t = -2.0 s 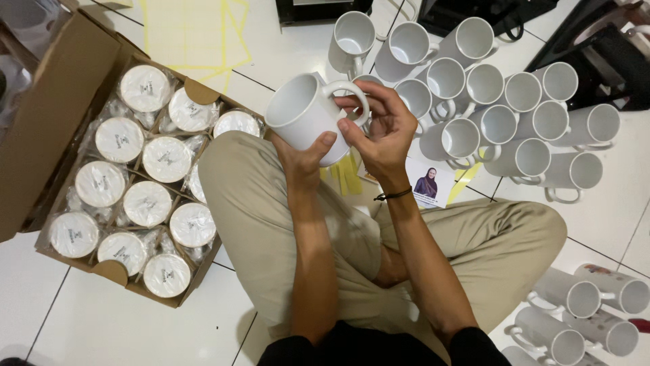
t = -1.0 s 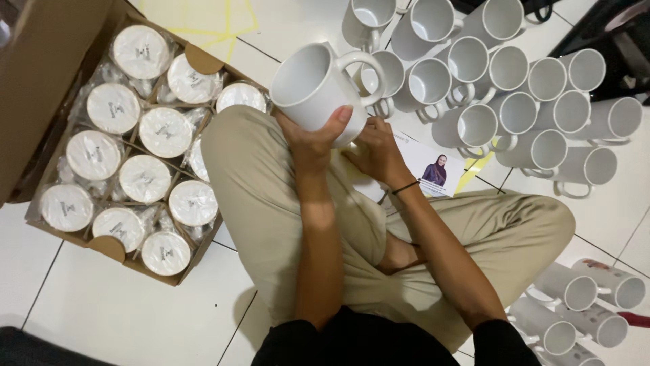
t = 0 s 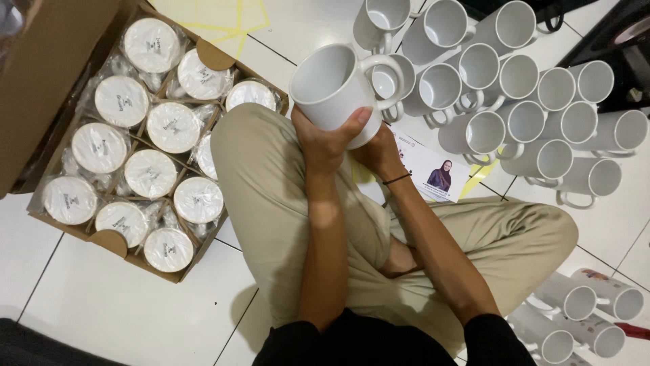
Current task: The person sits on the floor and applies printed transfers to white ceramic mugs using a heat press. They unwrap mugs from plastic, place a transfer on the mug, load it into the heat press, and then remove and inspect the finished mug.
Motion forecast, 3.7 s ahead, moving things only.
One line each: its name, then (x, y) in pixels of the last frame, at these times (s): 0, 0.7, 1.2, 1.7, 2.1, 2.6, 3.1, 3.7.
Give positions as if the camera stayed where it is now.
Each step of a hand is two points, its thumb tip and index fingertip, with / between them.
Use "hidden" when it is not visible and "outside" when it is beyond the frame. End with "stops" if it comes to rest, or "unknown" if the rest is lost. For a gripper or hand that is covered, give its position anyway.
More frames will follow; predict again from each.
white mug wrapped in transfer paper: (337, 96) (337, 95) (331, 107) (385, 250) (391, 262) (398, 257) (461, 273) (632, 303)
small piece of tape: hidden hidden (424, 102) (486, 225) (440, 238) (448, 254) hidden hidden
left hand: (374, 116)/(311, 96) (374, 115)/(310, 96) (360, 146)/(322, 113) (381, 280)/(406, 196) (364, 222)/(418, 209) (371, 222)/(427, 210) (462, 279)/(490, 230) outside/(647, 265)
right hand: (346, 138)/(353, 128) (356, 137)/(364, 132) (446, 101)/(438, 94) (527, 232)/(528, 249) (467, 242)/(462, 257) (464, 288)/(471, 270) (505, 245)/(505, 207) (616, 341)/(611, 236)

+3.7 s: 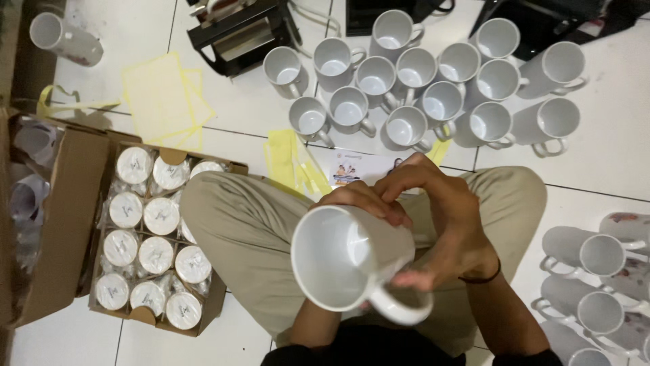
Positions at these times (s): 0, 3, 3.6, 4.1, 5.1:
white mug wrapped in transfer paper: (355, 256) outside outside (537, 53) (586, 89)
white mug with printed portrait: hidden outside outside outside (632, 179)
printed transfer paper: hidden outside outside outside (623, 170)
left hand: (367, 283)/(382, 221) outside (518, 40)/outside (517, 110)/(527, 20) (555, 151)/(569, 66)

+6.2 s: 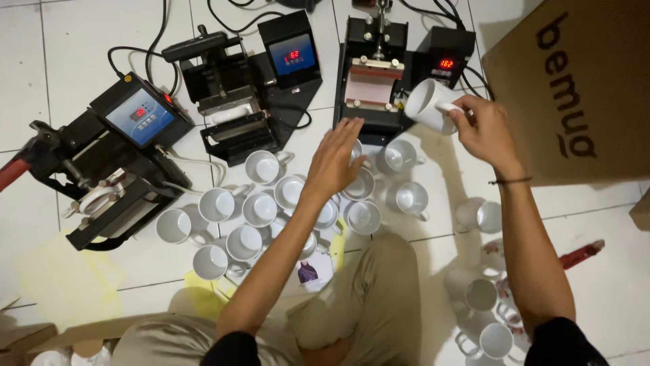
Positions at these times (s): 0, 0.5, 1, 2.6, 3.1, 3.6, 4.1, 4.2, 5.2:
white mug wrapped in transfer paper: (435, 106) (408, 95) (394, 93) (371, 96) stops
red-handled heat press lever: outside outside outside outside outside outside (388, 43) stops
right hand: (454, 118)/(451, 117) (420, 105)/(419, 102) (408, 100)/(406, 98) outside unknown

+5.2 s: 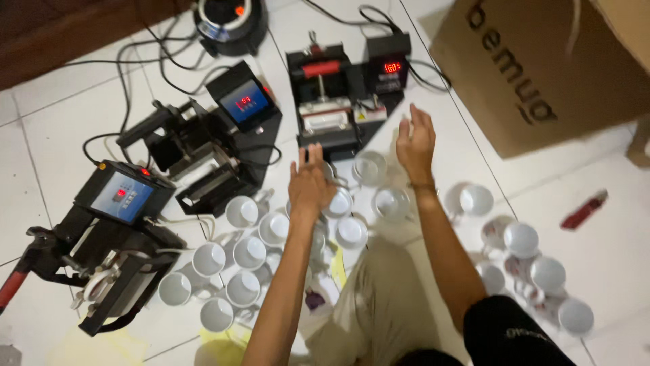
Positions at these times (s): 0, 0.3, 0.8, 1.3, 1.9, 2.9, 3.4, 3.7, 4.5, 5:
white mug with printed portrait: (471, 199) (471, 199) (470, 204) (440, 252) outside outside outside outside outside outside
printed transfer paper: (456, 198) (456, 198) (456, 205) (430, 257) outside outside outside outside outside outside
left hand: (329, 190)/(319, 152) (326, 188)/(317, 148) (352, 283)/(353, 263) (354, 325)/(353, 319) outside outside outside outside outside outside
right hand: (408, 130)/(413, 111) (398, 241)/(434, 228) (460, 224)/(459, 230) (444, 294)/(448, 302) outside outside outside outside outside outside

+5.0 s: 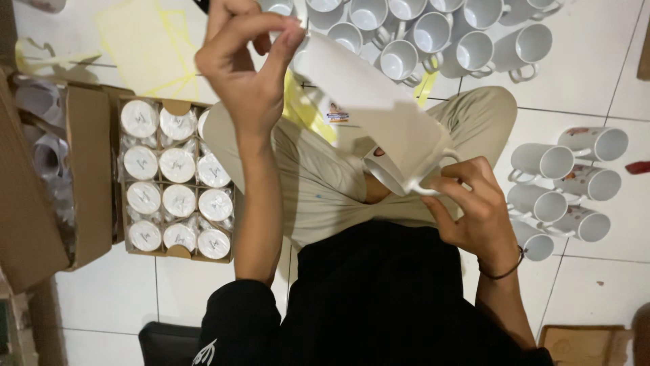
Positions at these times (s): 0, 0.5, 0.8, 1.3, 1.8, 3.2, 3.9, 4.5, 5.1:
white mug with printed portrait: (408, 161) (425, 177) (519, 176) (615, 205) (640, 219) (599, 111) (594, 115) stops
printed transfer paper: (368, 104) (425, 67) (364, 61) (418, 105) (442, 103) (458, 109) (400, 136) (243, 168) (202, 197)
left hand: (301, 30)/(296, 33) (361, 50)/(351, 50) (346, 74)/(342, 75) (377, 105)/(370, 102) (400, 107)/(395, 104) (427, 110)/(427, 109) (391, 147)/(380, 116) (246, 171)/(231, 159) (200, 202)/(187, 199)
right hand: (425, 196)/(430, 189) (447, 193)/(469, 189) (591, 224)/(627, 172) (649, 138)/(607, 157) outside/(642, 172) (616, 116)/(590, 117) (412, 160)/(394, 125) (252, 168)/(242, 142) (217, 198)/(202, 166)

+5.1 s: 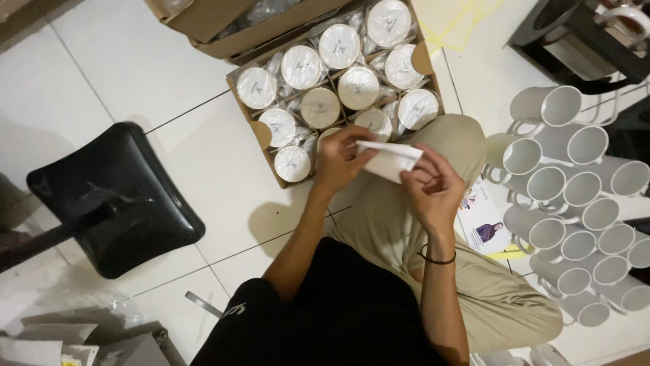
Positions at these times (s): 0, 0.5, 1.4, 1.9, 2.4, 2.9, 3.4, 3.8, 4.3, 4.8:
printed transfer paper: (390, 161) (424, 143) (444, 91) hidden hidden hidden hidden hidden hidden hidden
left hand: (381, 158)/(376, 143) (416, 143)/(412, 135) (419, 120)/(423, 95) (417, 126)/(422, 93) (417, 119)/(427, 97) (549, 227)/(568, 231) (612, 191)/(634, 192) (586, 131)/(617, 124) (563, 92)/(594, 61) (560, 37)/(538, 36)
right hand: (404, 180)/(427, 147) (451, 156)/(438, 152) (446, 107)/(450, 97) (428, 96)/(430, 78) (452, 89)/(462, 78) (487, 304)/(504, 301) (528, 300)/(541, 295) (555, 259)/(578, 253) outside outside

